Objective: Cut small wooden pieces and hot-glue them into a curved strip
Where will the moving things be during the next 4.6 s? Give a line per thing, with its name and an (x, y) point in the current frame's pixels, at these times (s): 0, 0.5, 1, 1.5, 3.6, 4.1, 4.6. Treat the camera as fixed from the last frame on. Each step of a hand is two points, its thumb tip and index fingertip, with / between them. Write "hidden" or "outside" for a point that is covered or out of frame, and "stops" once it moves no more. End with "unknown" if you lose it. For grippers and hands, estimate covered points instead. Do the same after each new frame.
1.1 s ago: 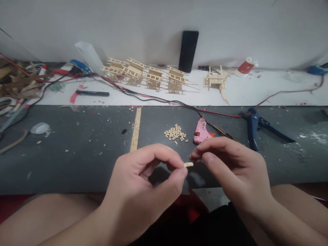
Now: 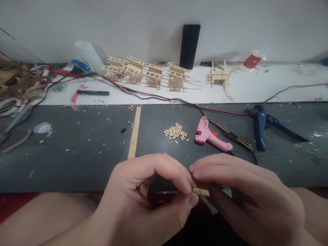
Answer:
short strip of glued wooden pieces: (200, 192) (185, 170) (194, 181) (199, 186) (178, 155) (184, 162) (186, 164)
left hand: (196, 194)/(196, 201) (186, 173)/(172, 174) (187, 180)/(188, 187) (186, 188)/(197, 198) (177, 156)/(178, 160) (180, 162)/(181, 168) (181, 165)/(183, 170)
right hand: (201, 177)/(195, 184) (248, 123)/(239, 142) (203, 181)/(197, 170) (209, 184)/(203, 181) unknown

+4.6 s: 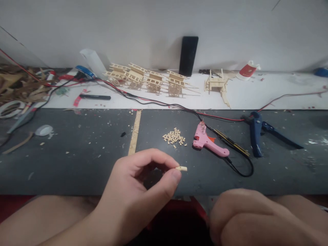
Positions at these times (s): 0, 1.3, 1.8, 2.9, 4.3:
short strip of glued wooden pieces: (181, 169) (185, 168) (203, 196) (196, 194) (190, 183)
left hand: (176, 169)/(178, 175) (186, 170)/(183, 174) (199, 197)/(204, 199) (203, 200)/(203, 194) (179, 181)/(189, 187)
right hand: (228, 229)/(218, 212) (263, 131)/(219, 129) (250, 137)/(207, 136) (230, 141)/(202, 140) (196, 183)/(191, 184)

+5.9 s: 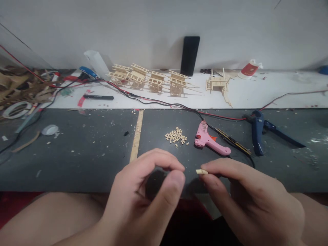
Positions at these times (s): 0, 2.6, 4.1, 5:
short strip of glued wooden pieces: (202, 172) (199, 160) (190, 183) (191, 182)
left hand: (181, 176)/(188, 178) (202, 218)/(199, 238) (182, 184)/(191, 190) (188, 177)/(190, 190)
right hand: (204, 172)/(199, 174) (201, 161)/(197, 163) (196, 181)/(191, 191) (195, 179)/(189, 187)

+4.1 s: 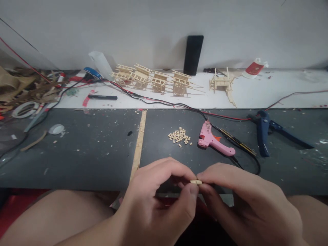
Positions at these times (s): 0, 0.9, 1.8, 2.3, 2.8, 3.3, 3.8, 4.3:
short strip of glued wooden pieces: (196, 182) (197, 182) (188, 176) (193, 178) (189, 167) (221, 210) (214, 199) (197, 183)
left hand: (188, 184)/(198, 190) (194, 177)/(196, 190) (182, 179)/(189, 183) (188, 182)/(198, 183) (184, 167)/(193, 178) (215, 212)/(229, 213) (234, 215)/(230, 204) (208, 192)/(206, 195)
right hand: (202, 181)/(197, 191) (201, 179)/(195, 187) (212, 172)/(206, 170) (198, 182)/(194, 190) unknown

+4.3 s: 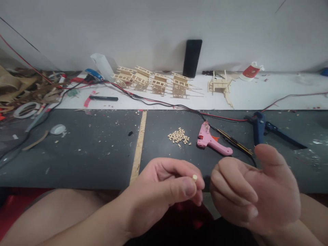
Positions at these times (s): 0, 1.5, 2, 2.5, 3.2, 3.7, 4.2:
short strip of glued wooden pieces: (195, 178) (167, 148) (184, 167) (157, 137) (180, 161) (177, 162) (179, 168)
pink hot glue gun: (209, 139) (209, 139) (209, 139) (209, 139) (215, 138) (257, 176) (241, 185)
left hand: (204, 185)/(203, 188) (173, 153)/(173, 159) (191, 170)/(185, 171) (156, 134)/(163, 145) (189, 170)/(182, 166) (185, 166)/(180, 167) (183, 170)/(181, 173)

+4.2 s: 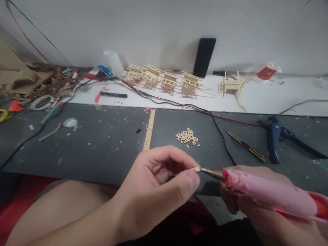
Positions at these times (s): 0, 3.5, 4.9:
short strip of glued wooden pieces: (197, 169) (179, 153) (182, 149)
pink hot glue gun: (272, 192) hidden (226, 131)
left hand: (201, 171)/(199, 174) (172, 158)/(182, 159) (188, 154)/(182, 150)

